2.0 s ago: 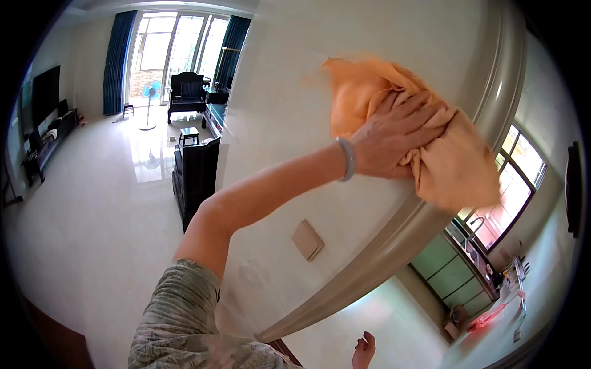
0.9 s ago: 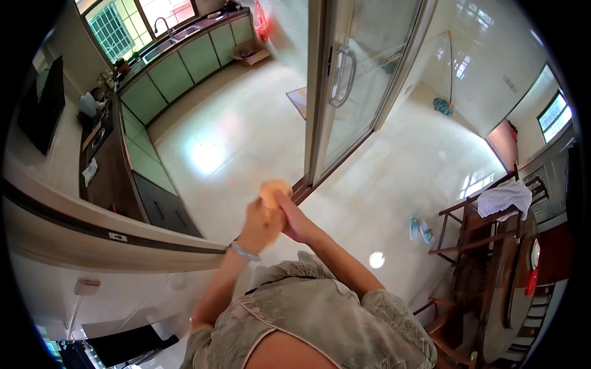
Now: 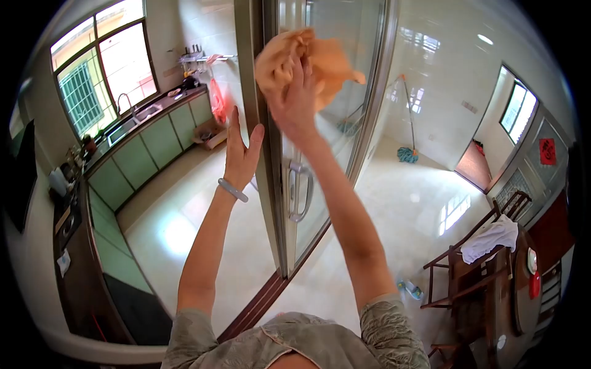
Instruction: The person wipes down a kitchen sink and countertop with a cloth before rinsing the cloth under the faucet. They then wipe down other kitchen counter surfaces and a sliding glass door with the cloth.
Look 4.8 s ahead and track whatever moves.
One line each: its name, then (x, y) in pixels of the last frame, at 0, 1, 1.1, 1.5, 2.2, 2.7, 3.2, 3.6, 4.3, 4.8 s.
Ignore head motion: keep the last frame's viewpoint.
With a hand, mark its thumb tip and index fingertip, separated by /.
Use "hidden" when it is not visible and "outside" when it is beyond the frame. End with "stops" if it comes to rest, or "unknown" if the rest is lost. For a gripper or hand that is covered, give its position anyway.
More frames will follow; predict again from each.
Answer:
orange cleaning cloth: (305, 66) (342, 28) (365, 22) outside outside outside (389, 38) (343, 81) (379, 67) (336, 126)
left hand: (259, 133)/(235, 110) (273, 130)/(238, 108) (272, 131)/(238, 110) (274, 130)/(238, 111) (276, 134)/(224, 133) (223, 172)/(205, 168) (205, 188)/(185, 186) (217, 162)/(204, 160) (238, 147)/(211, 153) (249, 141)/(217, 148)
right hand: (278, 87)/(305, 58) (338, 34)/(346, 20) (349, 21)/(357, 13) outside outside outside (386, 35)/(384, 30) (342, 86)/(342, 80) (365, 82)/(366, 80) (339, 136)/(337, 129)

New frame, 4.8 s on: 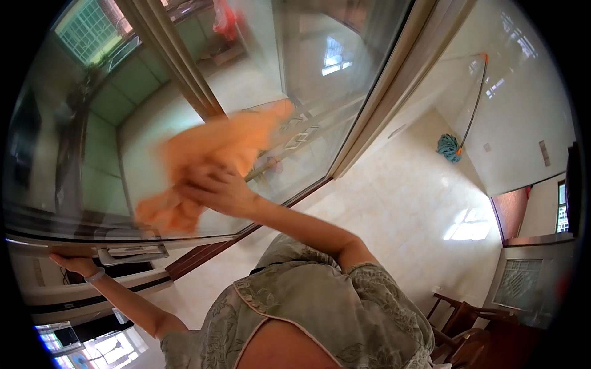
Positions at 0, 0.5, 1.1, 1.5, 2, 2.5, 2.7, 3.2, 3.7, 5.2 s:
orange cleaning cloth: (211, 157) (382, 92) (93, 151) outside (390, 84) (367, 123) (337, 147) (196, 232) (58, 233) (176, 262)
left hand: (52, 256)/(51, 240) (52, 256)/(52, 240) (56, 255)/(55, 240) (57, 254)/(56, 241) (49, 255)/(52, 237) (51, 259)/(51, 244) (50, 258)/(51, 245) (52, 250)/(50, 230) (55, 245)/(55, 226) (70, 257)/(58, 250)
right hand: (210, 180)/(196, 175) (351, 81)/(361, 77) (116, 169)/(89, 155) unknown

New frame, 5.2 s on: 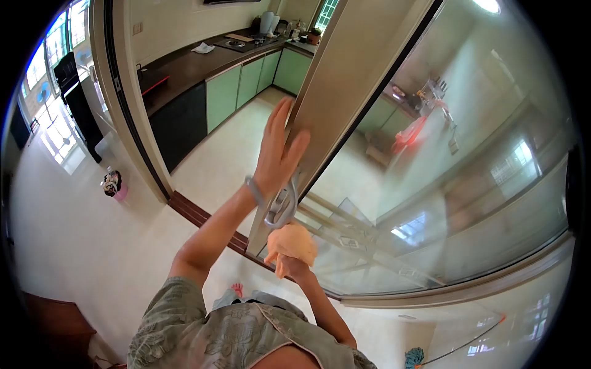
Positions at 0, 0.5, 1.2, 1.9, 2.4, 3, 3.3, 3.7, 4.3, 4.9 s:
orange cleaning cloth: (292, 245) (343, 201) (282, 158) (272, 199) (254, 230) (282, 230) (280, 240) (320, 259) (360, 226) (409, 282)
left hand: (306, 137)/(291, 106) (326, 191)/(342, 172) (281, 164)/(283, 149) (279, 204)/(278, 187) (258, 224)/(257, 220) (313, 235)/(297, 220) (302, 244)/(294, 235) (330, 259)/(335, 259) (291, 225)/(286, 207) (286, 216)/(279, 210)
right hand: (280, 244)/(284, 232) (346, 233)/(343, 188) (287, 216)/(291, 206) (291, 215)/(293, 204) (289, 214)/(290, 205) (293, 224)/(294, 208) (326, 254)/(331, 239) (327, 258)/(332, 249) (341, 220)/(355, 214) (412, 277)/(420, 278)

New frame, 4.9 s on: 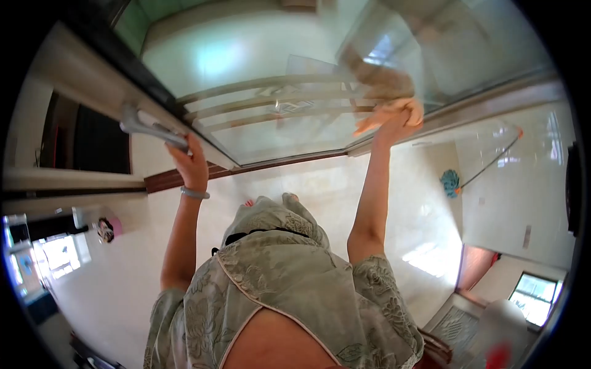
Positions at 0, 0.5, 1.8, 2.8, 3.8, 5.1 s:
orange cleaning cloth: (395, 115) (299, 113) (398, 113) (221, 139) (275, 140) (287, 140)
left hand: (191, 136)/(182, 135) (184, 134)/(176, 135) (187, 134)/(182, 134) (194, 147)/(183, 145) (240, 143)/(232, 140) (255, 148)/(253, 146)
right hand: (395, 108)/(407, 106) (276, 118)/(278, 95) (401, 102)/(402, 98) (211, 154)/(209, 146) (248, 149)/(253, 149) (287, 146)/(291, 139)

